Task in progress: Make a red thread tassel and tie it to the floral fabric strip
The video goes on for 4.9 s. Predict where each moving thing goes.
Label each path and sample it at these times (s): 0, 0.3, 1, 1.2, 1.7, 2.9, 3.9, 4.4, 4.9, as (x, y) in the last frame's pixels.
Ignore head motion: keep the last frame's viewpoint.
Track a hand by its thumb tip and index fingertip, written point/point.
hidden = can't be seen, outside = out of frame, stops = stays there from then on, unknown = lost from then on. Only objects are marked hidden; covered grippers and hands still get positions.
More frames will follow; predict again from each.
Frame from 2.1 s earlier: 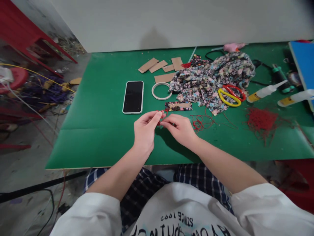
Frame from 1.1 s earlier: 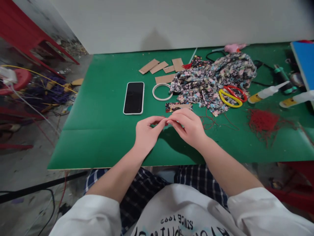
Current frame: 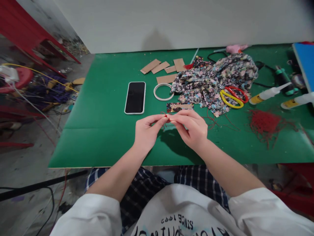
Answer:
small red thread tassel: (167, 119) (168, 119) (170, 122) (170, 123) (165, 127) (167, 129) (169, 121) (168, 117) (168, 117)
left hand: (168, 118)/(167, 117) (169, 121)/(170, 118) (170, 124)/(172, 122) (170, 125)/(172, 125) (164, 128)/(164, 130) (167, 127)/(166, 128) (154, 113)/(156, 107) (170, 122)/(170, 122) (171, 122)/(170, 123)
right hand: (174, 123)/(168, 121) (174, 121)/(170, 120) (175, 117)/(172, 119) (175, 118)/(172, 120) (172, 117)/(170, 119) (174, 117)/(169, 114) (172, 118)/(173, 121) stops

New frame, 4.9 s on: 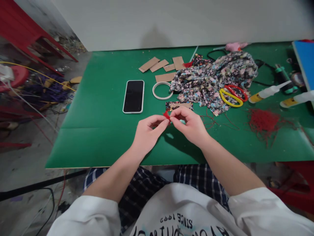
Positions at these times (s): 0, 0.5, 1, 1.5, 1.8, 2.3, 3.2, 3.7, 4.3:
small red thread tassel: (167, 116) (167, 116) (167, 117) (166, 119) (166, 121) (167, 116) (164, 122) (167, 123) (165, 124)
left hand: (169, 121)/(169, 122) (169, 121)/(167, 121) (168, 122)/(168, 124) (169, 121)/(168, 125) (170, 122)/(168, 128) (163, 119)/(164, 115) (168, 119)/(165, 113) (167, 120)/(163, 107) (166, 118)/(164, 115)

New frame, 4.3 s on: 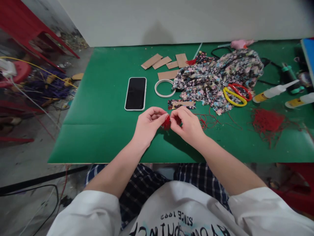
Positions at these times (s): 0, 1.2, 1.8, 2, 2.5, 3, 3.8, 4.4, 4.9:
left hand: (169, 116)/(166, 113) (168, 119)/(168, 119) (165, 121)/(168, 120) (165, 120)/(167, 119) (167, 119)/(167, 120) (171, 116)/(172, 119) (171, 117)/(172, 126) (169, 118)/(168, 126) (165, 114)/(169, 113)
right hand: (173, 119)/(173, 121) (173, 117)/(170, 118) (174, 118)/(170, 121) (172, 118)/(169, 119) (172, 119)/(165, 118) (173, 118)/(171, 119) (174, 118)/(173, 119) (173, 118)/(172, 118) (175, 118)/(175, 117)

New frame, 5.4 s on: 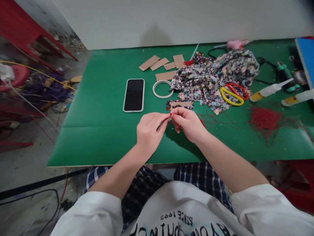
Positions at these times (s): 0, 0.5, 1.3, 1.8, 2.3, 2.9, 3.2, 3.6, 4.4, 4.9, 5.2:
small red thread tassel: (170, 117) (173, 116) (167, 113) (166, 114) (163, 113) (164, 111) (163, 111) (163, 114) (164, 117) (167, 119) (165, 114)
left hand: (167, 120)/(170, 116) (169, 119)/(172, 115) (169, 118)/(165, 111) (167, 117)/(162, 108) (166, 116)/(154, 111) (166, 116)/(167, 113) (169, 117)/(167, 112) (164, 114)/(163, 111) (166, 114)/(164, 111) (169, 116)/(168, 115) (163, 112)/(163, 111)

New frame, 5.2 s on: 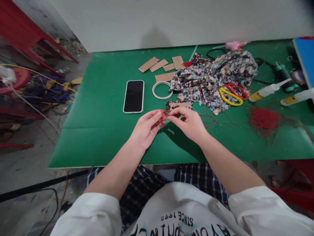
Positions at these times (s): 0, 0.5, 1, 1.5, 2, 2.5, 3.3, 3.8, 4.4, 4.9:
left hand: (163, 113)/(162, 111) (162, 113)/(163, 112) (161, 113)/(161, 112) (164, 114)/(164, 113) (169, 117)/(167, 119) (167, 116)/(166, 117) (166, 116)/(165, 117) (166, 116)/(165, 117) (168, 116)/(166, 117) (169, 118)/(167, 118)
right hand: (168, 117)/(169, 118) (174, 113)/(175, 116) (173, 113)/(173, 114) (172, 114)/(170, 115) (171, 115)/(169, 112) (169, 119)/(169, 119) (170, 118)/(169, 120) (169, 118)/(173, 123) (168, 117)/(170, 120) (171, 118)/(169, 119)

